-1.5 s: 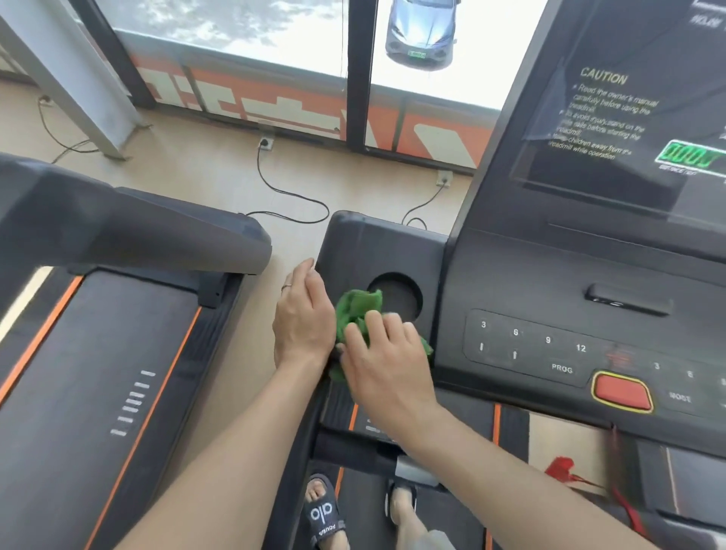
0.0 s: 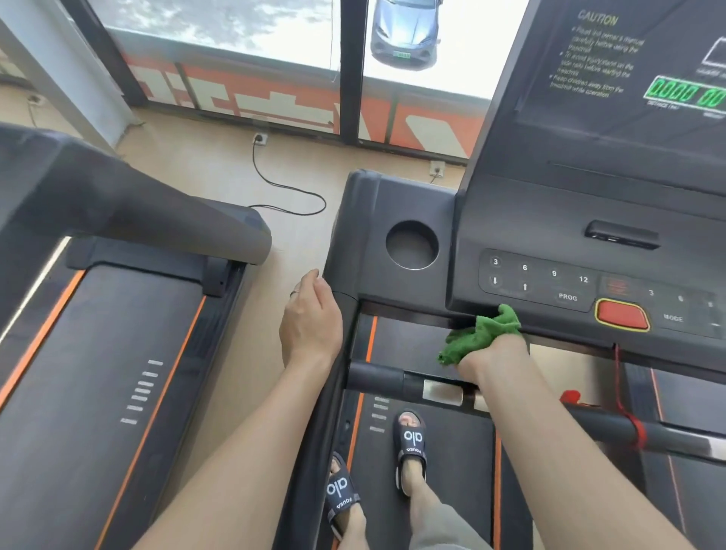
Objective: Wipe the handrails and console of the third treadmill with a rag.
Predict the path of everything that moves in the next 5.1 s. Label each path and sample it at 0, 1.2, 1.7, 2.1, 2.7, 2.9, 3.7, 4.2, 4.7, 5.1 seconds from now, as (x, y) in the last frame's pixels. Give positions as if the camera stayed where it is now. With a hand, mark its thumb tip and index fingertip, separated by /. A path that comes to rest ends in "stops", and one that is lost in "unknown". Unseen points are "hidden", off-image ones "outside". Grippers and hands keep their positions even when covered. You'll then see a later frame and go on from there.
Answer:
green rag: (481, 333) (358, 360) (363, 371) (478, 395) (466, 416) (467, 412) (441, 390) (422, 384) (574, 415) (569, 450)
left hand: (313, 278)/(319, 271) (308, 277)/(321, 278) (320, 278)/(319, 256) (458, 389)/(460, 336) (440, 405)/(445, 379) (436, 404)/(439, 352) (444, 402)/(438, 369) (393, 393)/(410, 371) (548, 427)/(563, 399) (587, 453)/(571, 426)
right hand: (491, 312)/(474, 325) (355, 369)/(371, 363) (390, 385)/(381, 366) (488, 444)/(494, 380) (513, 450)/(496, 371) (493, 417)/(485, 387) (534, 421)/(524, 394) (582, 423)/(580, 399) (669, 467)/(648, 423) (655, 445)/(652, 426)

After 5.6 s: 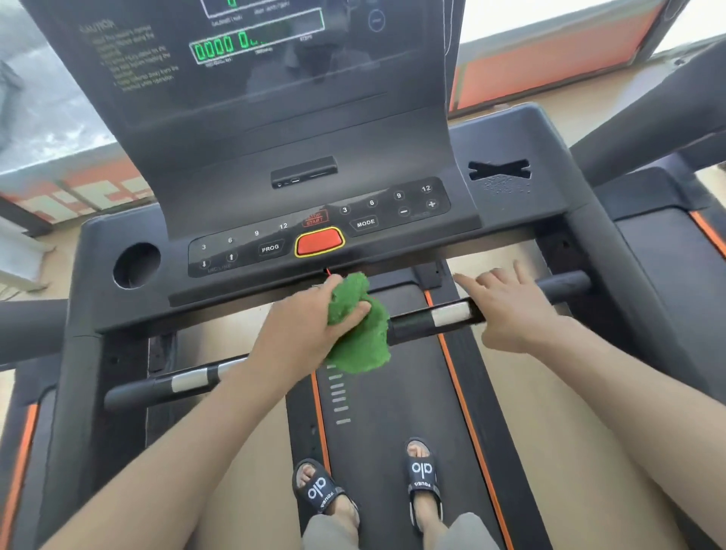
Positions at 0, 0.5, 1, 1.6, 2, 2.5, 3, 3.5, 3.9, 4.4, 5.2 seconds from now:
green rag: (358, 329) (388, 314) (436, 322) (431, 326) (456, 316) (487, 299) (554, 312) (518, 293) (561, 307) (564, 280) (562, 262)
left hand: (368, 303)/(344, 295) (425, 345)/(433, 302) (437, 334)/(431, 306) (424, 334)/(418, 311) (448, 331)/(434, 307) (516, 314)/(523, 280) (598, 307)/(574, 304) (563, 305)/(560, 265) (601, 298)/(575, 301) (617, 288)/(593, 250) (615, 261)/(581, 216)
right hand: (488, 326)/(457, 272) (484, 325)/(467, 289) (488, 323)/(474, 295) (501, 320)/(470, 268) (587, 320)/(546, 260) (607, 315)/(602, 227) (606, 314)/(603, 226) (643, 300)/(597, 228) (619, 295)/(591, 228) (677, 234)/(632, 225) (665, 230)/(616, 231)

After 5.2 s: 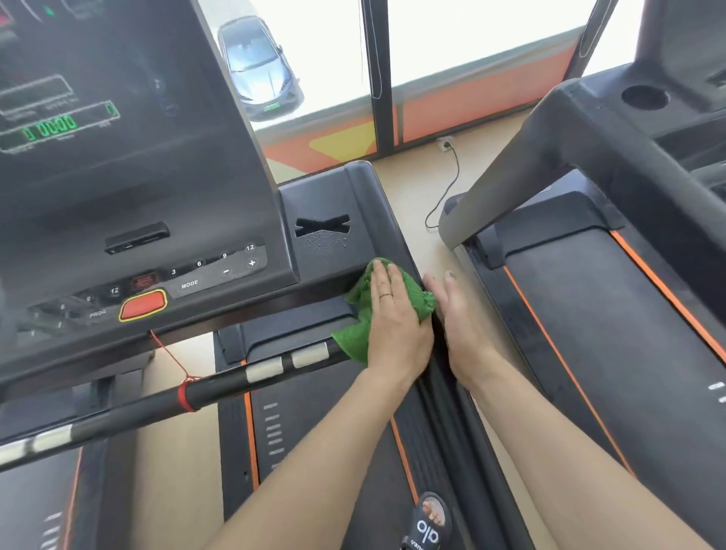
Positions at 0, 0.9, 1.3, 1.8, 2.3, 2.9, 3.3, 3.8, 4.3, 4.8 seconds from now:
green rag: (369, 312) (330, 212) (321, 208) (326, 177) (341, 184) (337, 213) (328, 256) (331, 274) (337, 279) (339, 278)
left hand: (415, 308)/(384, 267) (365, 221)/(342, 186) (354, 236)/(341, 201) (331, 182)/(308, 163) (356, 182)/(333, 162) (346, 220)/(339, 187) (332, 281)/(321, 241) (347, 305)/(355, 274) (338, 280)/(342, 263) (336, 281)/(332, 267)
right hand: (445, 279)/(424, 278) (392, 206)/(394, 204) (388, 208)/(399, 203) (384, 209)/(397, 203) (387, 203)/(397, 202) (399, 211)/(398, 213) (393, 217)/(397, 207) (393, 209)/(398, 213) (395, 214)/(400, 213) (390, 215)/(399, 213)

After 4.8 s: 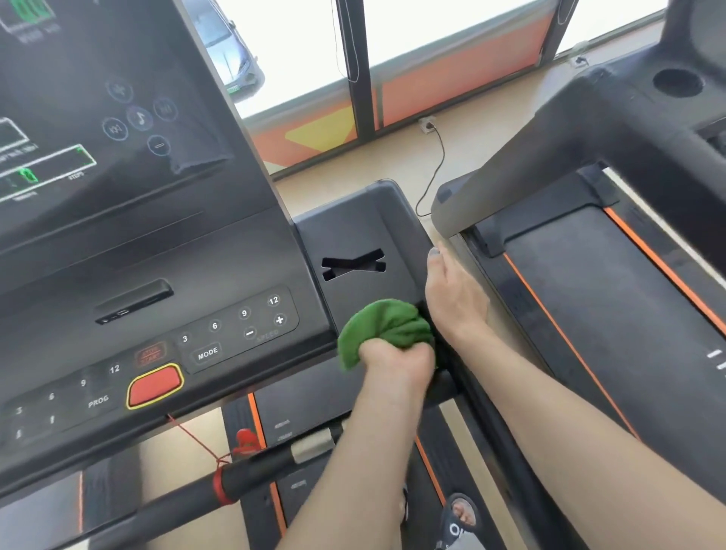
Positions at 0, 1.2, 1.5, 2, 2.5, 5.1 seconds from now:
green rag: (385, 325) (473, 302) (418, 267) (450, 320) (503, 403) hidden
left hand: (380, 328)/(377, 316) (457, 326)/(445, 285) (407, 364)/(397, 379) (406, 360)/(400, 380) (402, 360)/(396, 382) (384, 362)/(383, 377)
right hand: (437, 249)/(438, 240) (461, 323)/(440, 289) (428, 275)/(432, 241) (450, 333)/(459, 283) (506, 401)/(514, 356) unknown

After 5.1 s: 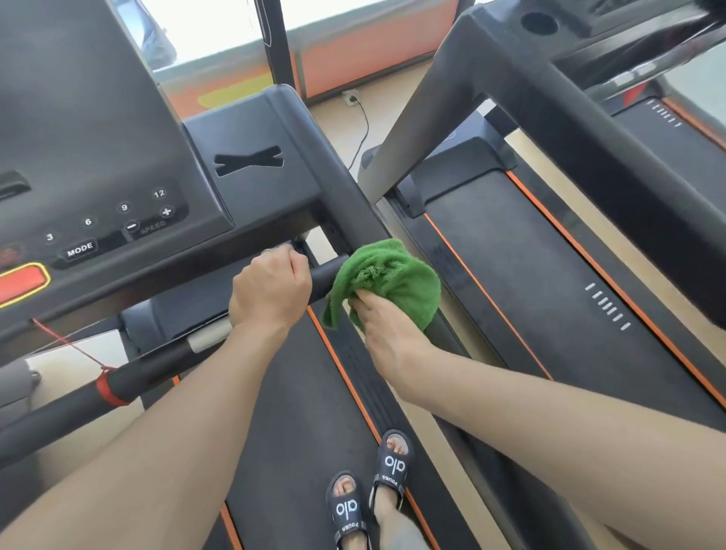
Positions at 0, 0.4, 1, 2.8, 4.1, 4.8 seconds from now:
green rag: hidden hidden (438, 378) (586, 522) outside outside
left hand: (286, 254)/(289, 273) (292, 252)/(293, 275) (291, 254)/(290, 269) (446, 417)/(466, 439) (438, 411)/(455, 425) (390, 497)/(390, 519)

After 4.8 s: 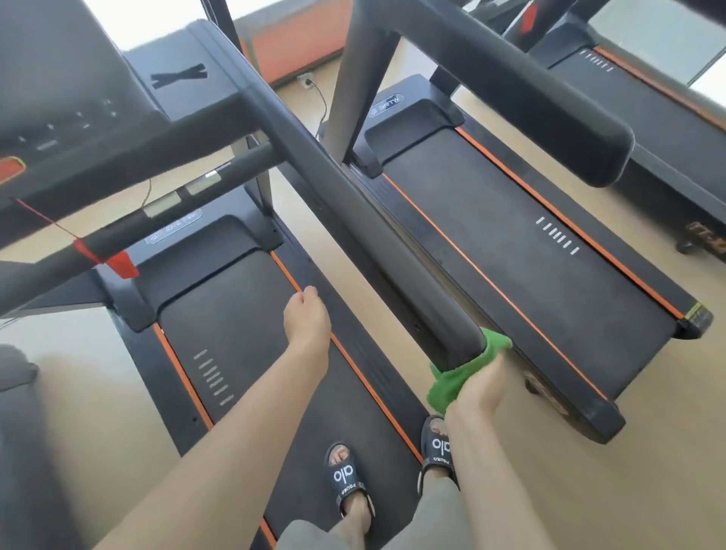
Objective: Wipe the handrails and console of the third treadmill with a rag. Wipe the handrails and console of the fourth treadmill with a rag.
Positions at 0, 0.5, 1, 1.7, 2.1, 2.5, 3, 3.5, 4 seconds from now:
green rag: (465, 371) (403, 265) (433, 358) (584, 252) (669, 208) (662, 163) (622, 115) (619, 129) (597, 128)
left hand: (312, 304)/(309, 311) (299, 291)/(303, 298) (325, 287)/(330, 292) (597, 210)/(567, 228) (640, 162)/(615, 172) (629, 143)/(608, 140) (553, 86)/(570, 76) (585, 63)/(593, 48) (580, 109)/(569, 88)
right hand: (488, 335)/(464, 334) (406, 330)/(386, 297) (458, 361)/(452, 364) (604, 207)/(563, 209) (711, 161)/(676, 158) (714, 110)/(674, 127) (706, 90)/(692, 86) (711, 95)/(719, 62) (633, 105)/(616, 122)

